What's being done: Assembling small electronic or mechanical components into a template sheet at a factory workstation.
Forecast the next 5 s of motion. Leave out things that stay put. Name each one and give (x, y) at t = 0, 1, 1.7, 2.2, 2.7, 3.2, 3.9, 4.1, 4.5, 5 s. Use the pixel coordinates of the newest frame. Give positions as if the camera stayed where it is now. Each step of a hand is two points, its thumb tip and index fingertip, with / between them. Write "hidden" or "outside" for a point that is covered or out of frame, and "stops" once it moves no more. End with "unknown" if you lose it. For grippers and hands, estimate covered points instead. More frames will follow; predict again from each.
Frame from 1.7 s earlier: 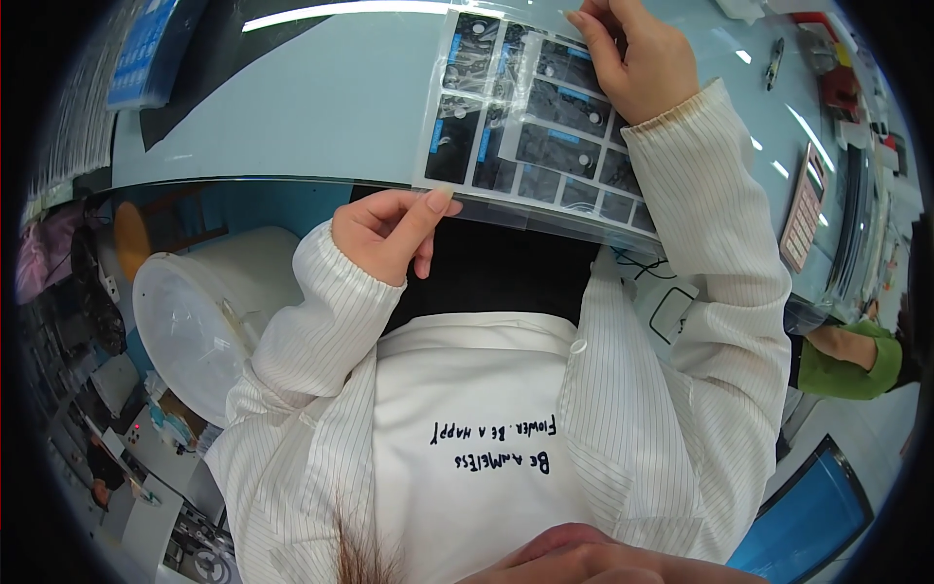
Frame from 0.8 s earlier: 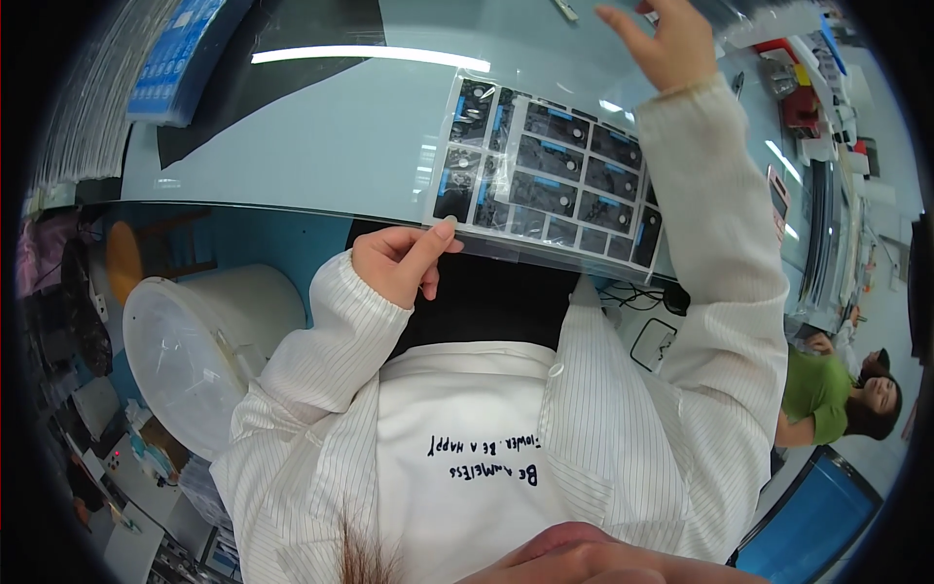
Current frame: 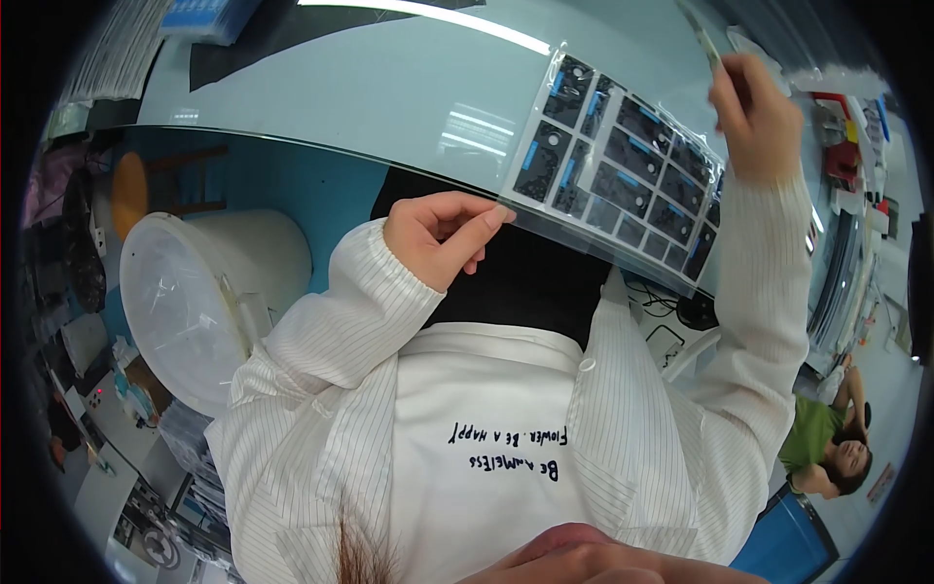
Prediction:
sheet of black and blue parts in clear plastic sleeve: (625, 168) (632, 164) (629, 162) (628, 162) (626, 163) (625, 174) (627, 158) (627, 158) (627, 158) (645, 220)
white-handled craft knife: (708, 48) (560, 224) (558, 225) (542, 221) (627, 257) (696, 292) (685, 247) (617, 256) (620, 273) (624, 350)
clear plastic strip: hidden hidden hidden hidden (566, 237) (593, 248) (237, 212) hidden hidden hidden
left hand: (498, 213)/(507, 219) (500, 219)/(506, 227) (498, 219)/(505, 227) (498, 216)/(504, 225) (499, 214)/(504, 220) (483, 209)/(489, 215) (159, 232)/(161, 227) (136, 331)/(127, 328) (132, 212)/(115, 202) (643, 110)/(654, 84)
right hand: (715, 78)/(717, 68) (604, 255)/(598, 230) (605, 258)/(598, 226) (587, 252)/(578, 228) (657, 282)/(657, 265) (714, 305)/(722, 301) (699, 258)/(697, 240) (616, 261)/(632, 205) (621, 251)/(626, 211) (670, 303)/(664, 283)

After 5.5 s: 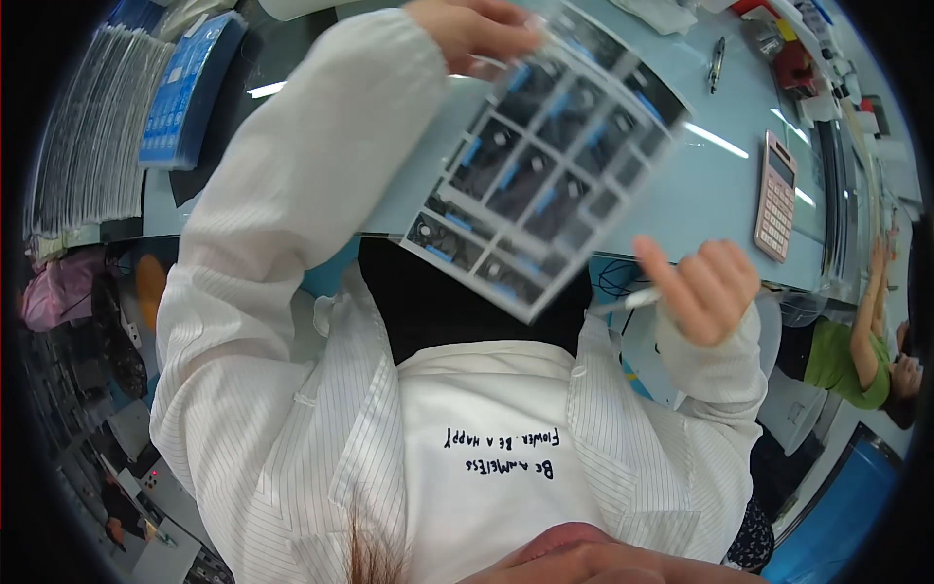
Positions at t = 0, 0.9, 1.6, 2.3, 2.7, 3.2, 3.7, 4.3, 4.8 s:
sheet of black and blue parts in clear plastic sleeve: (543, 161) (514, 176) (520, 171) (526, 171) (528, 168) (531, 169) (529, 168) (529, 162) (535, 164)
white-handled craft knife: (639, 299) (681, 284) (679, 288) (677, 290) (676, 288) (677, 287) (699, 281) (516, 245) (450, 240)
left hand: (533, 39)/(532, 30) (412, 242)/(425, 254) (412, 238)/(429, 260) (417, 241)/(431, 256) (415, 234)/(431, 255) (421, 235)/(432, 256) (425, 240)/(439, 257) (423, 249)/(435, 254) (411, 252)/(423, 250)
right hand: (670, 255)/(653, 238) (646, 260)/(648, 264) (638, 259)/(630, 269) (642, 256)/(635, 263) (642, 255)/(635, 263) (642, 255)/(638, 264) (661, 265)/(666, 278) (543, 261)/(538, 234) (489, 252)/(473, 235)

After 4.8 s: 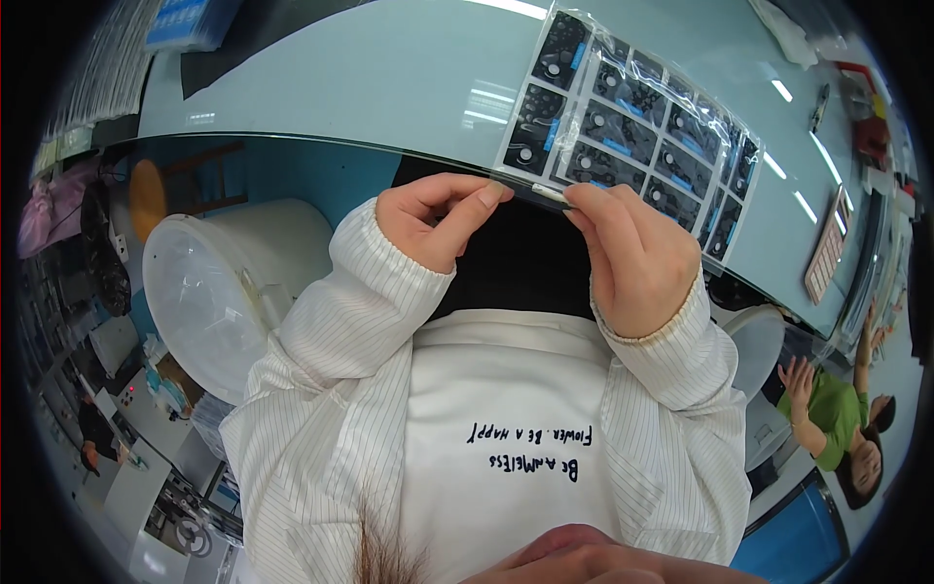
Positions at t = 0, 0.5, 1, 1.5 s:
white-handled craft knife: (550, 193) (539, 193) (672, 246) (748, 293)
clear plastic strip: hidden hidden (589, 216) (404, 219)
left hand: (489, 194)/(498, 193) (490, 191)/(497, 194) (484, 188)/(491, 189) (332, 208)/(342, 208)
right hand: (590, 219)/(584, 196) (588, 231)/(573, 200) (705, 282)/(697, 256) (769, 301)/(772, 295)

